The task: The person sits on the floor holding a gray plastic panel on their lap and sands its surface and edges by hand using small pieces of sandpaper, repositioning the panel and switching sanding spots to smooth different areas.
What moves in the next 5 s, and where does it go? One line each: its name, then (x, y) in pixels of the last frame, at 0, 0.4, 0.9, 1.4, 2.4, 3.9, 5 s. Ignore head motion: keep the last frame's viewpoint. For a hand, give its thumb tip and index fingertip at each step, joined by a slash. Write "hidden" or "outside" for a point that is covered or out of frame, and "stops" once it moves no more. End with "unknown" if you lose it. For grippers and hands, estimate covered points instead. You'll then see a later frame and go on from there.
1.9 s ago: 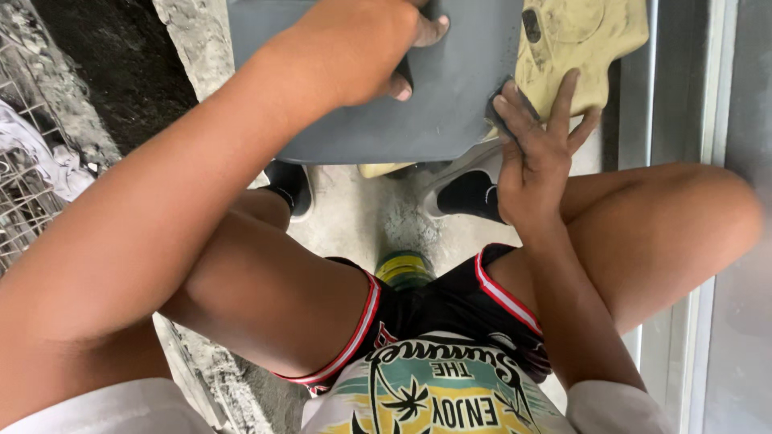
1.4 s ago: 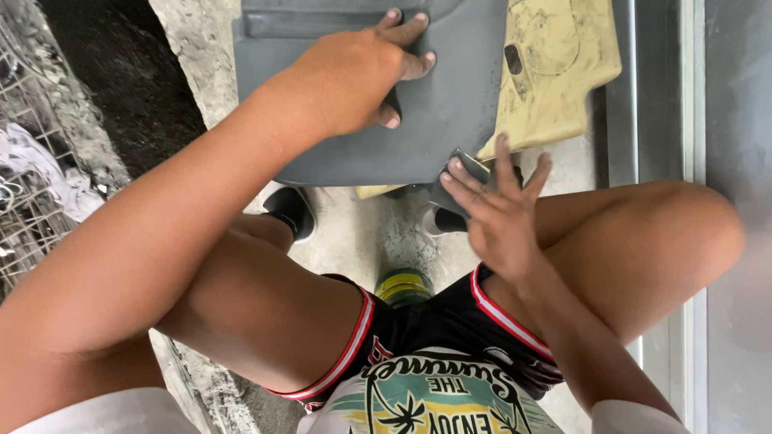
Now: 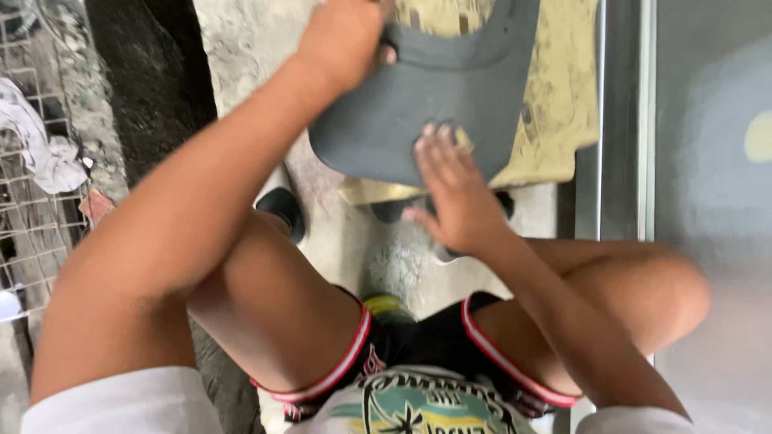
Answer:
gray plastic panel: hidden (427, 100) (427, 109) (427, 114) (422, 122) (428, 118) (442, 116)
small folded sandpaper piece: (446, 145) (492, 104) (502, 103) (478, 100) (468, 123) (397, 170) (378, 175)
right hand: (418, 204)/(431, 144) (446, 172)/(470, 92) (452, 159)/(475, 88) (442, 171)/(461, 94) (462, 147)/(445, 110) (429, 194)/(405, 181) (414, 198)/(381, 179)

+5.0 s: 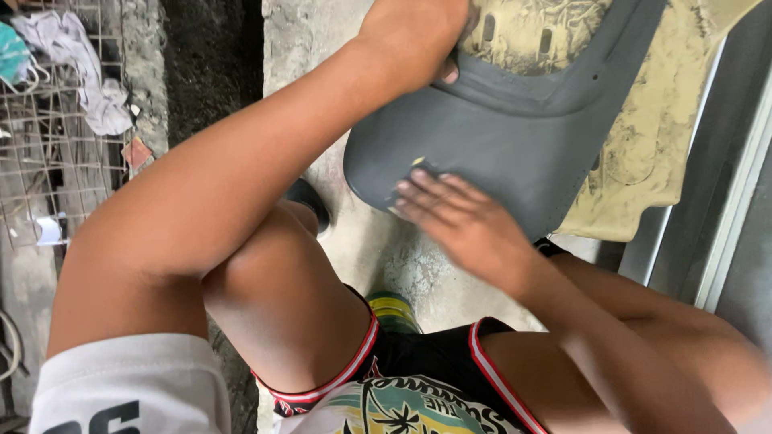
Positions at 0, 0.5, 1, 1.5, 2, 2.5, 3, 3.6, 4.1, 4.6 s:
gray plastic panel: (497, 135) (477, 135) (464, 134) (465, 134) (462, 133) (456, 136) (467, 137) (481, 132) (499, 132) (508, 139)
small folded sandpaper piece: (415, 188) (413, 199) (410, 199) (450, 207) (459, 212) (421, 215) (415, 221) (412, 183) (410, 189) (427, 161)
left hand: (446, 74)/(449, 34) (438, 72)/(444, 33) (428, 75)/(425, 39) (424, 77)/(438, 33) (419, 74)/(436, 32) (409, 76)/(420, 44) (410, 70)/(427, 42) (428, 57)/(442, 29) (422, 49)/(385, 59) (421, 53)/(417, 93)
right hand: (448, 219)/(416, 194) (436, 233)/(409, 205) (431, 237)/(409, 208) (473, 235)/(448, 207) (484, 233)/(449, 210) (440, 244)/(413, 226) (445, 243)/(416, 225) (443, 214)/(409, 192) (448, 212)/(406, 185) (453, 191)/(411, 167)

